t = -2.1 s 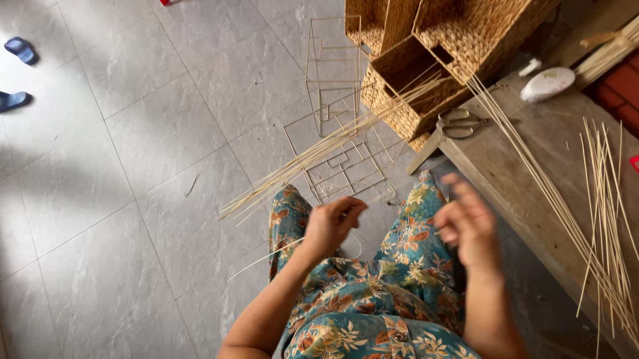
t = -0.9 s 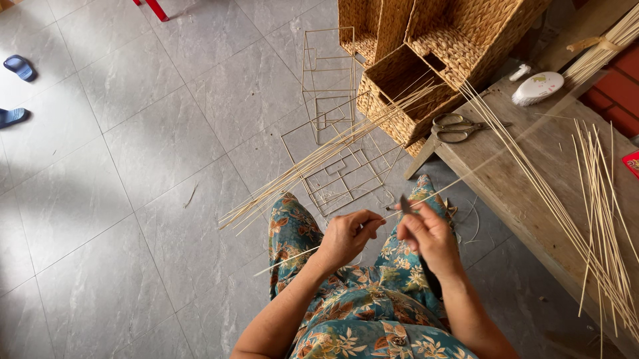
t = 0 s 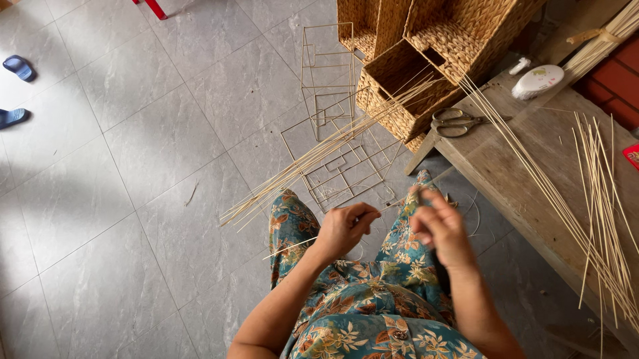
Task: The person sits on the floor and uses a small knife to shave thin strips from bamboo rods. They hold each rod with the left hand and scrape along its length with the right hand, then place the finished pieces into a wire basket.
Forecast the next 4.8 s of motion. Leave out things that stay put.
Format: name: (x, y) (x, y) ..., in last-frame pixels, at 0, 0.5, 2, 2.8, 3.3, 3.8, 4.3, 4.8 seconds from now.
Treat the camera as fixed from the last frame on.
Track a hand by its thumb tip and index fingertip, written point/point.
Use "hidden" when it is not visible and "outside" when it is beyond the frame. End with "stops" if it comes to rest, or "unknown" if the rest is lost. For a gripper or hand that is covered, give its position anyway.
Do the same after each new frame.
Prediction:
small knife with black handle: (428, 231) (427, 234) (454, 216) (478, 220) (443, 221) (443, 220) (412, 229) (400, 231)
thin bamboo strip: (434, 182) (438, 185) (464, 177) (507, 172) (473, 165) (466, 165) (482, 169) (467, 150)
left hand: (374, 216)/(377, 215) (367, 225)/(369, 224) (370, 213)/(374, 211) (358, 221)/(362, 221) (372, 210)/(377, 209) (370, 216)/(374, 215) (376, 210)/(379, 208) (373, 213)/(377, 206)
right hand: (421, 209)/(414, 194) (419, 205)/(411, 200) (439, 194)/(432, 178) (478, 185)/(471, 182) (427, 199)/(419, 191) (430, 197)/(422, 191) (398, 211)/(390, 199) (383, 217)/(378, 205)

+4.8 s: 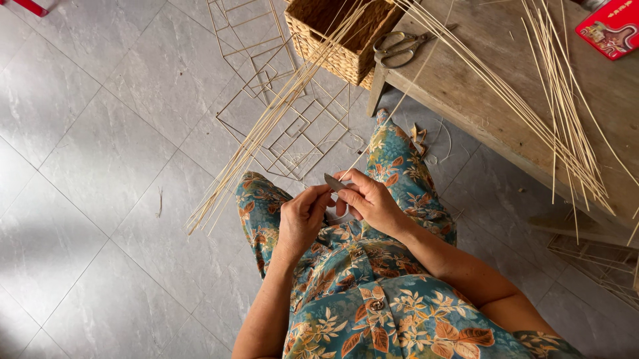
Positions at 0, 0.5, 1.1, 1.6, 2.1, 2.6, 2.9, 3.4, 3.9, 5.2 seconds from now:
small knife with black handle: (361, 202) (392, 181) (366, 192) (368, 191) (409, 165) (385, 176) (415, 166) (385, 174) (394, 173) (405, 168)
thin bamboo strip: (404, 97) (412, 104) (396, 97) (398, 100) (434, 107) (405, 109) (423, 114) (363, 151) (335, 178) (316, 201)
left hand: (328, 195)/(330, 186) (324, 194)/(328, 186) (328, 190)/(328, 185) (328, 190)/(329, 188) (295, 197)/(296, 193) (325, 193)/(332, 187) (296, 208)/(303, 203) (327, 188)/(334, 185) (317, 198)/(321, 189) (327, 193)/(334, 195)
right hand: (340, 194)/(332, 183) (367, 163)/(359, 155) (346, 178)/(337, 172) (347, 175)/(343, 174) (397, 139)/(391, 136) (366, 158)/(359, 156) (401, 135)/(396, 130) (367, 154)/(360, 152) (379, 147)/(372, 143) (393, 141)/(385, 136)

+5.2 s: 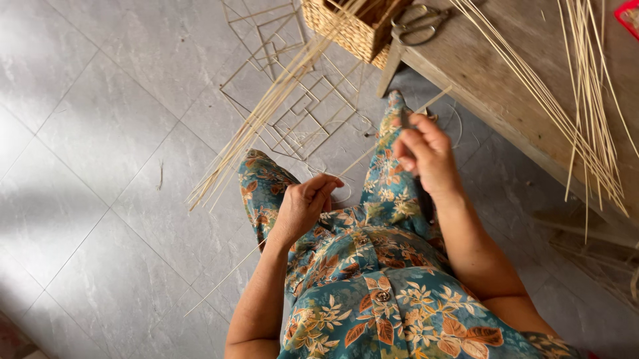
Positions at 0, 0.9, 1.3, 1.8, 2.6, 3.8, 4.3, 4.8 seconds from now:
small knife with black handle: (415, 161) (391, 187) (446, 163) (392, 188) (441, 164) (431, 168) (391, 186) (417, 172)
thin bamboo strip: (321, 189) (359, 169) (333, 191) (364, 159) (326, 184) (376, 156) (397, 132) (394, 141)
left hand: (333, 183)/(340, 185) (341, 187)/(349, 187) (326, 197)/(333, 200) (343, 182)/(352, 178) (314, 195)/(322, 199) (325, 196)/(332, 201) (338, 183)/(346, 183) (326, 194)/(332, 198)
right hand: (405, 132)/(397, 127) (375, 163)/(369, 158) (450, 123)/(445, 118) (375, 163)/(364, 153) (439, 126)/(435, 109) (424, 131)/(418, 117) (372, 165)/(360, 153) (406, 139)/(398, 131)

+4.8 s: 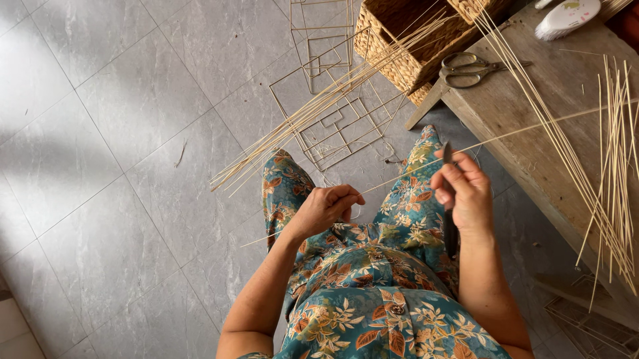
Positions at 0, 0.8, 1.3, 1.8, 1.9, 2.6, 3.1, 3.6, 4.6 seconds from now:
small knife with black handle: (449, 197) (415, 207) (445, 194) (418, 201) (429, 197) (422, 198) (436, 200) (404, 214) (411, 213)
thin bamboo strip: (434, 163) (456, 144) (446, 146) (459, 144) (458, 140) (462, 142) (460, 143) (492, 143) (474, 114)
left hand: (356, 197)/(360, 203) (370, 188)/(377, 190) (356, 187)/(362, 191) (361, 190)/(367, 190) (359, 192)/(365, 192) (363, 184)/(369, 185) (366, 194)/(371, 198) stops
right hand: (445, 164)/(439, 155) (399, 184)/(390, 173) (442, 163)/(438, 146) (407, 175)/(399, 167) (421, 168)/(415, 161) (410, 171)/(403, 162) (428, 169)/(420, 160) (389, 188)/(379, 182) (395, 184)/(384, 179)

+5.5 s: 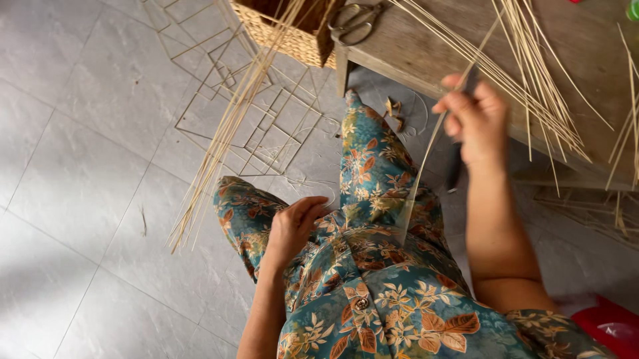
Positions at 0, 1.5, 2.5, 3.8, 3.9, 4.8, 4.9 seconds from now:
small knife with black handle: (460, 128) (448, 147) (373, 176) (365, 178) (357, 176) (403, 121) (416, 114)
thin bamboo strip: hidden hidden hidden (260, 161) (276, 163) (317, 160) (309, 171)
left hand: (319, 208)/(323, 199) (217, 168)/(216, 164) (205, 129)/(206, 131) (251, 168)/(257, 163) (265, 179)/(271, 175) (268, 212)/(275, 208) (264, 216)/(270, 212)
right hand: (451, 93)/(448, 85) (437, 107)/(420, 117) (356, 154)/(350, 158) (343, 160)/(330, 152) (334, 162)/(319, 143) (397, 87)/(388, 84) (411, 79)/(404, 77)

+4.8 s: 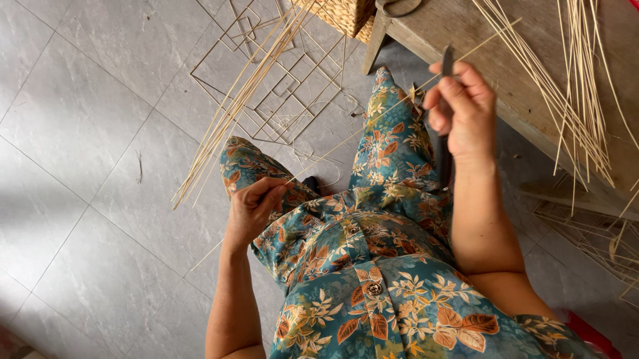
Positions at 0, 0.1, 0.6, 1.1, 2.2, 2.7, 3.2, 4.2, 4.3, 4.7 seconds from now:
small knife with black handle: (444, 115) (459, 110) (384, 159) (454, 124) (466, 125) (383, 170) (413, 145) (451, 129) (465, 118) (369, 169)
thin bamboo strip: (344, 142) (334, 151) (346, 121) (343, 141) (315, 151) (363, 117) (353, 134) (370, 123) (305, 151) (384, 99)
left hand: (283, 187)/(290, 184) (278, 190)/(284, 188) (301, 165)/(308, 162) (273, 185)/(280, 182) (257, 183)/(263, 182) (312, 167)/(319, 164) (296, 176)/(304, 172) (285, 175)/(294, 174) (274, 171)/(281, 169) (323, 156)/(328, 154)
right hand: (445, 77)/(436, 72) (462, 71)/(455, 67) (365, 143)/(352, 119) (453, 87)/(445, 79) (471, 85)/(463, 74) (358, 143)/(343, 131) (399, 116)/(389, 107) (448, 89)/(439, 77) (471, 79)/(470, 56) (342, 154)/(326, 137)

